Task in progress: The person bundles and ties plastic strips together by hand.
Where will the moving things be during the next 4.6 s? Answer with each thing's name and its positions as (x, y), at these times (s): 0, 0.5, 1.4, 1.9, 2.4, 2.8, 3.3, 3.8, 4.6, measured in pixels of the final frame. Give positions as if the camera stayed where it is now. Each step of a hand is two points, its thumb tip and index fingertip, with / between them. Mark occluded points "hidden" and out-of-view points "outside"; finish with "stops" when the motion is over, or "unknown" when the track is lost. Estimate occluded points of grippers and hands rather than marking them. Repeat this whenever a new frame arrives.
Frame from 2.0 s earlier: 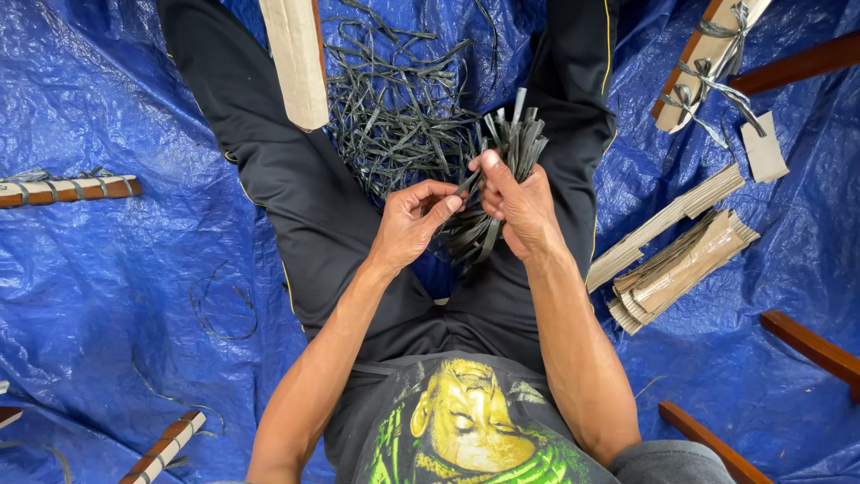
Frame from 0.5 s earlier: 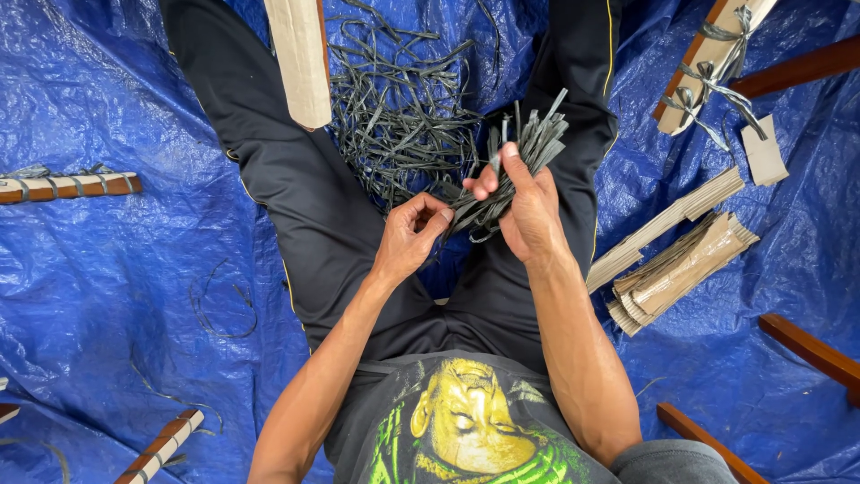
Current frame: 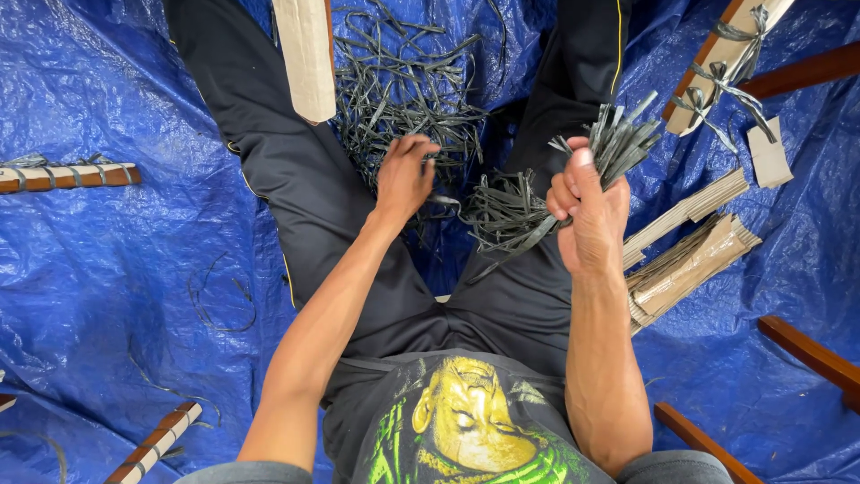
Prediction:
bundle of dark grey plastic strips: (564, 192) (544, 190) (541, 174) (557, 171) (525, 177) (521, 194) (532, 195) (517, 185) (548, 169)
left hand: (430, 160)/(436, 148) (455, 141)/(460, 127) (454, 247)/(464, 245) (440, 247)/(451, 247) (507, 151)/(507, 99) (550, 163)/(567, 136) (433, 108)/(419, 89) (488, 169)/(496, 159) (458, 238)/(465, 232)
right hand: (580, 150)/(573, 146) (550, 155)/(529, 158) (556, 131)/(529, 140) (590, 121)/(565, 135) (525, 148)/(516, 173) (498, 175)/(499, 183) (534, 159)/(523, 183) (523, 149)/(500, 152) (590, 124)/(560, 136)

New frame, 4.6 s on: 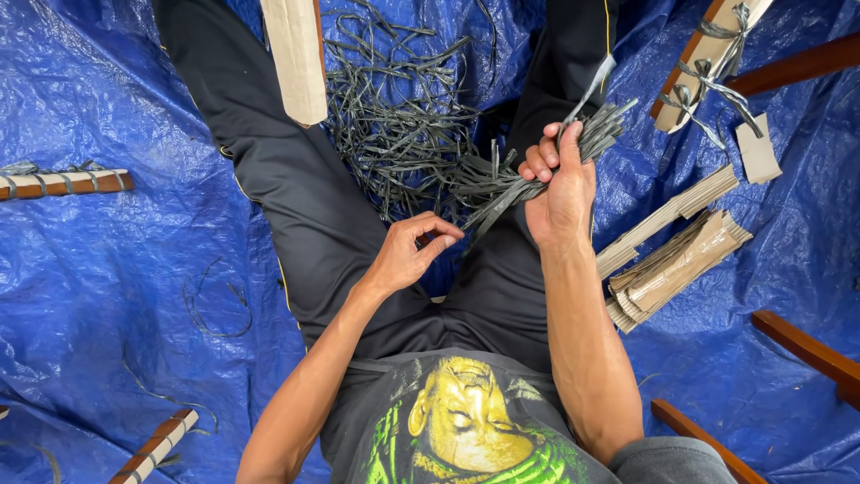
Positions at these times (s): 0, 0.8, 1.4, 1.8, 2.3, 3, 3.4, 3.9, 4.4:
bundle of dark grey plastic strips: (540, 168) (548, 171) (521, 196) (502, 180) (523, 173) (600, 166) (557, 189) (514, 180) (529, 171)
left hand: (453, 238)/(460, 232) (412, 192)/(418, 183) (414, 138)/(410, 129) (459, 137)/(447, 125) (504, 166)/(492, 129) (422, 166)/(422, 157) (424, 137)/(427, 125) (446, 214)/(459, 208) (433, 239)/(449, 234)
right hand: (580, 123)/(552, 135) (574, 124)/(571, 151) (520, 155)/(508, 161) (483, 151)/(478, 148) (519, 138)/(517, 152) (653, 135)/(615, 153) (563, 144)/(547, 148) (522, 138)/(495, 139) (551, 128)/(531, 140)

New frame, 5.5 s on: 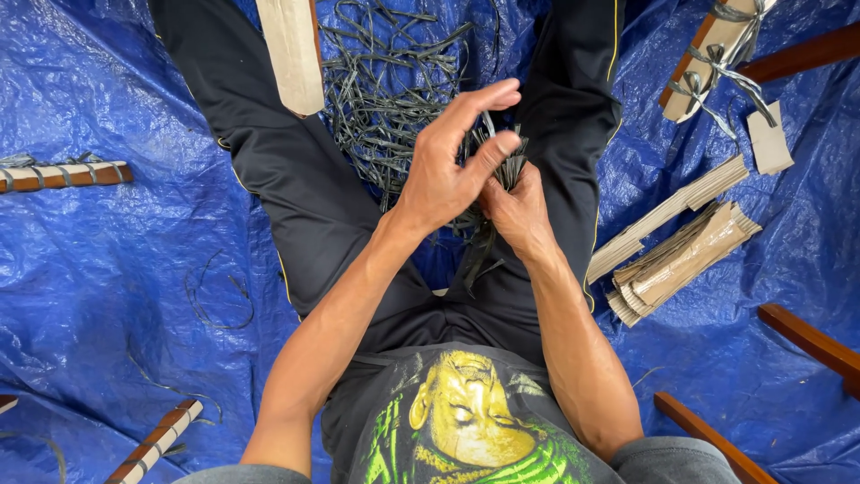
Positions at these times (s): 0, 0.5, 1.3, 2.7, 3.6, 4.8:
bundle of dark grey plastic strips: (494, 195) (492, 194) (507, 171) (580, 206) (575, 210) (500, 206)
left hand: (518, 146)/(516, 89) (499, 124)/(501, 120) (486, 150)/(487, 143) (405, 173)/(423, 132) (406, 165)/(381, 150) (407, 121)/(430, 126)
right hand: (476, 167)/(473, 177) (472, 161)/(479, 188) (499, 144)/(482, 152) (616, 163)/(608, 189) (604, 171)/(593, 198) (512, 161)/(482, 157)

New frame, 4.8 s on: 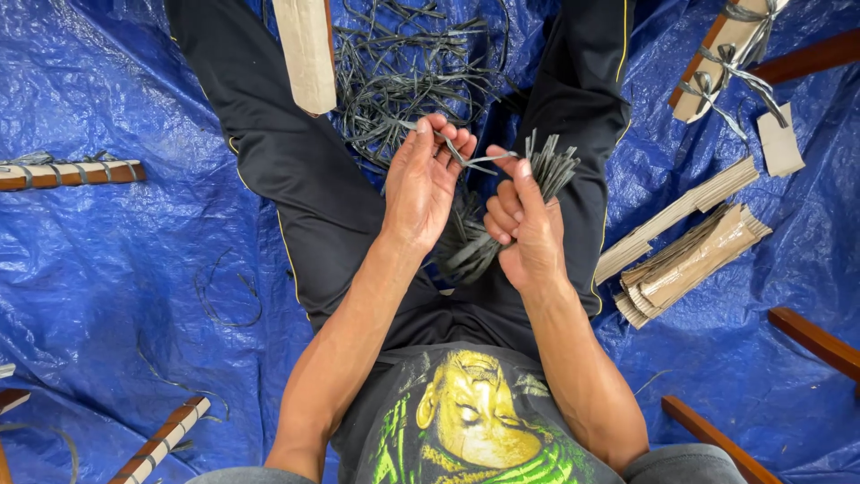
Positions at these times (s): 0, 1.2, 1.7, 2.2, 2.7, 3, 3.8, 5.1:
bundle of dark grey plastic strips: (511, 208) (516, 194) (520, 198) (524, 195) (606, 201) (596, 195) (525, 179) (569, 204)
left hand: (418, 122)/(441, 127) (462, 145)/(469, 141) (499, 187)/(489, 185) (496, 196)/(489, 194) (433, 187)/(436, 186) (432, 148)/(425, 133) (466, 199)/(482, 193) (500, 249)/(486, 249)
right hand: (524, 163)/(493, 158) (506, 171)/(493, 172) (524, 169)/(497, 177) (529, 166)/(506, 179) (684, 181)/(632, 208) (656, 165)/(618, 193) (542, 136)/(515, 138) (672, 123)/(641, 149)

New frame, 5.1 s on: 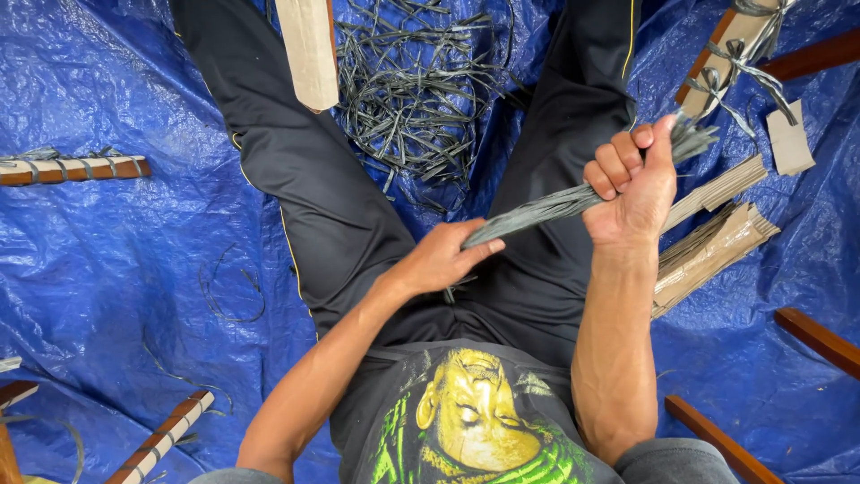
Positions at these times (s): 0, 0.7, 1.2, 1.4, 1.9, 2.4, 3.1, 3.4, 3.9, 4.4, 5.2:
bundle of dark grey plastic strips: (571, 200) (566, 215) (485, 178) (494, 168) (525, 164) (548, 166) (504, 184) (511, 162) (521, 163) (535, 170) (522, 159)
left hand: (502, 245)/(488, 245) (422, 88)/(425, 60) (447, 169)/(476, 162) (434, 202)/(462, 203) (420, 231)/(435, 243) (402, 193)/(415, 183) (444, 103)/(455, 92) (467, 151)/(481, 145) (470, 173)/(486, 170) (423, 105)/(428, 97) (490, 131)/(500, 121)
right hand: (677, 117)/(645, 144) (634, 137)/(609, 162) (498, 128)/(461, 122) (516, 122)/(485, 115) (561, 112)/(540, 119) (601, 106)/(578, 120) (517, 135)/(493, 128) (515, 120)/(500, 100) (521, 124)/(505, 116) (574, 117)/(548, 138) (538, 117)/(521, 101)

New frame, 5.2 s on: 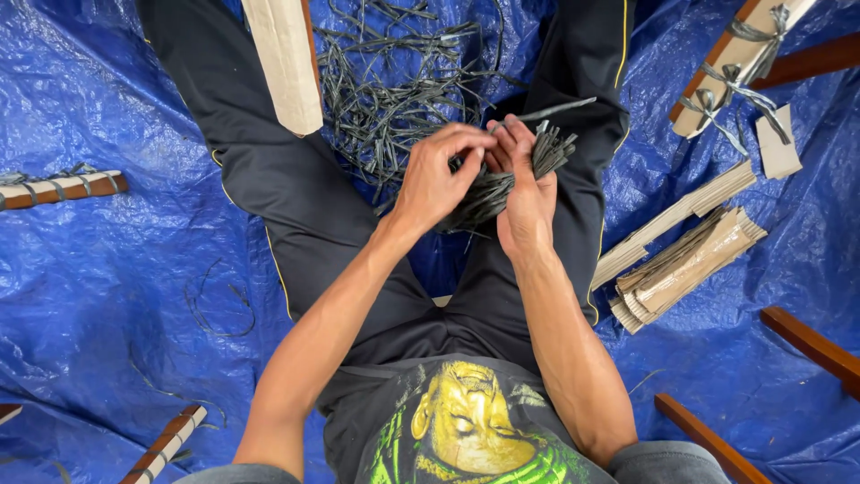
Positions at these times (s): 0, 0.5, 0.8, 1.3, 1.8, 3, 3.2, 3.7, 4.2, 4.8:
bundle of dark grey plastic strips: (511, 179) (533, 178) (546, 187) (532, 199) (500, 181) (555, 185) (526, 192) (521, 178) (527, 208) (568, 234)
left hand: (479, 152)/(488, 142) (469, 199)/(482, 191) (463, 141)/(472, 133) (487, 109)/(497, 87) (472, 158)/(479, 149) (445, 108)/(445, 61) (446, 87)/(449, 56) (478, 169)/(494, 153) (473, 213)/(468, 177) (512, 284)/(488, 293)
right hand: (526, 138)/(509, 120) (555, 139)/(530, 140) (576, 143)/(552, 153) (565, 149)/(546, 175) (504, 141)/(486, 134) (579, 135)/(577, 148) (540, 136)/(519, 136) (541, 132)/(513, 114) (550, 160)/(529, 180) (696, 144)/(658, 168)

